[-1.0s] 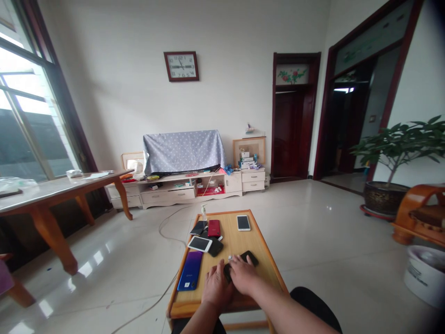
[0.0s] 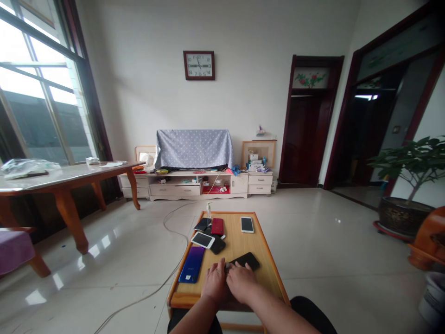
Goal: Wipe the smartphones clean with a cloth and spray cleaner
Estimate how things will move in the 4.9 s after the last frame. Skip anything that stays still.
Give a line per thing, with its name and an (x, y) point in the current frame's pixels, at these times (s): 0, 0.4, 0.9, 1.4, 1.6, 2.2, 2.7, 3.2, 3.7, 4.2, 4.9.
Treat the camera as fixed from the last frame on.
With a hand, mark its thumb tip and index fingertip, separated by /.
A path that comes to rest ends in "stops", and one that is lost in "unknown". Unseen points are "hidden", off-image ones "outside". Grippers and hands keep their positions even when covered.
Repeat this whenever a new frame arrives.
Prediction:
small white wipe: (229, 266) (229, 269) (230, 269) (233, 272) (233, 270) (239, 272) (247, 266) (248, 266) (250, 266) (239, 251) (236, 259)
left hand: (232, 283)/(224, 259) (231, 284)/(223, 259) (232, 282)/(225, 260) (230, 284)/(226, 261) (230, 283)/(227, 262) (234, 284)/(231, 265) (233, 283)/(231, 265) (237, 277)/(228, 261) (234, 274)/(230, 263) (234, 268)/(237, 265) (234, 269)/(237, 265)
right hand: (229, 273)/(225, 269) (229, 277)/(225, 275) (230, 279)/(225, 278) (233, 280)/(229, 283) (232, 278)/(228, 278) (242, 282)/(237, 275) (249, 277)/(244, 270) (250, 281)/(244, 268) (256, 272)/(247, 271) (245, 255)/(239, 252) (240, 261)/(234, 260)

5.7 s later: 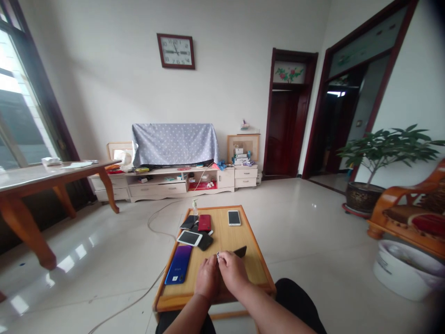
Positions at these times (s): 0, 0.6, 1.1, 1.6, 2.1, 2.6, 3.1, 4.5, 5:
black smartphone: (232, 257) (233, 254) (230, 257) (228, 257) (232, 254) (228, 259) (229, 256) hidden (222, 256)
small white wipe: (218, 257) (221, 255) (241, 247) (228, 254) (221, 255) (236, 252) (240, 248) (212, 252) (221, 240)
right hand: (223, 257)/(219, 257) (224, 253)/(221, 257) (241, 241)/(238, 248) (229, 249)/(227, 253) (224, 256)/(221, 258) (235, 247)/(231, 249) (240, 244)/(237, 244) (218, 253)/(210, 252) (225, 241)/(219, 238)

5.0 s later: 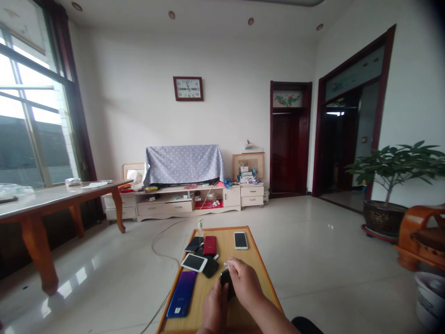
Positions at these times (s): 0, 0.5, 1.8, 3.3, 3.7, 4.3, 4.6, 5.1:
black smartphone: (228, 283) (226, 284) (226, 284) (228, 284) (229, 282) (224, 285) (230, 293) (236, 296)
small white wipe: (227, 264) (221, 272) (223, 272) (234, 267) (237, 282) (233, 283) (222, 287) (220, 296)
left hand: (227, 285)/(225, 275) (227, 286)/(227, 276) (228, 286)/(226, 274) (228, 287)/(228, 281) (228, 286)/(227, 280) (231, 292)/(221, 280) (226, 297)/(221, 293) (222, 303)/(223, 303)
right hand: (230, 265)/(225, 262) (227, 274)/(221, 266) (233, 277)/(225, 266) (238, 268)/(232, 262) (236, 276)/(231, 278) (234, 277)/(230, 278) (228, 288)/(223, 291) (225, 298)/(220, 296)

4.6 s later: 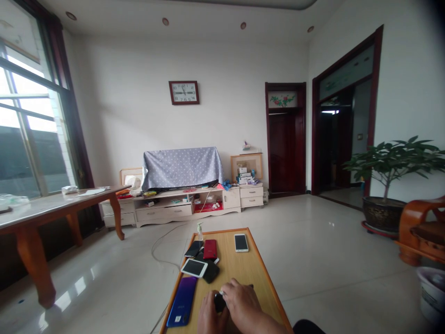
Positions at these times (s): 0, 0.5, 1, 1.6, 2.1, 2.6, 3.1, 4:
small white wipe: (222, 293) (220, 303) (236, 289) (255, 286) (245, 281) (219, 301) (216, 302) (239, 286)
left hand: (227, 303)/(222, 299) (223, 310)/(224, 310) (224, 307)/(224, 310) (224, 308)/(224, 313) stops
right hand: (228, 294)/(223, 297) (226, 305)/(221, 303) (239, 291)/(232, 285) (257, 288)/(251, 289) (248, 277)/(246, 280) (223, 301)/(217, 307) (220, 306)/(213, 310) (244, 285)/(238, 288)

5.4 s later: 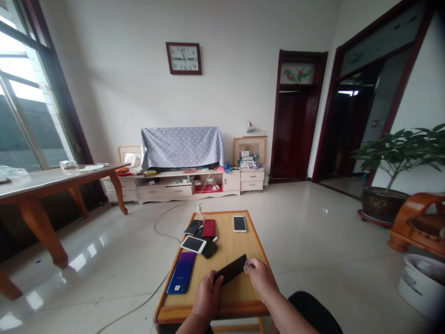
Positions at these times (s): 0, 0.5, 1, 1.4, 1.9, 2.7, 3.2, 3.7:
black smartphone: (230, 271) (231, 270) (234, 266) (237, 262) (236, 260) (233, 265) stops
small white wipe: (248, 264) (253, 256) (245, 258) (246, 262) (241, 266) (238, 270) (243, 259) (233, 259)
left hand: (222, 277)/(220, 282) (224, 270)/(219, 277) (228, 251)/(224, 252) (234, 245)/(233, 245) (238, 244)/(238, 243) (237, 247)/(237, 245) (239, 280)/(224, 256) (231, 285)/(226, 258)
right hand: (247, 263)/(244, 264) (253, 257)/(252, 257) (247, 259)/(245, 261) (249, 265)/(245, 263) (245, 270)/(241, 267) (241, 270)/(239, 271) (245, 256)/(244, 259) (238, 259)/(237, 262)

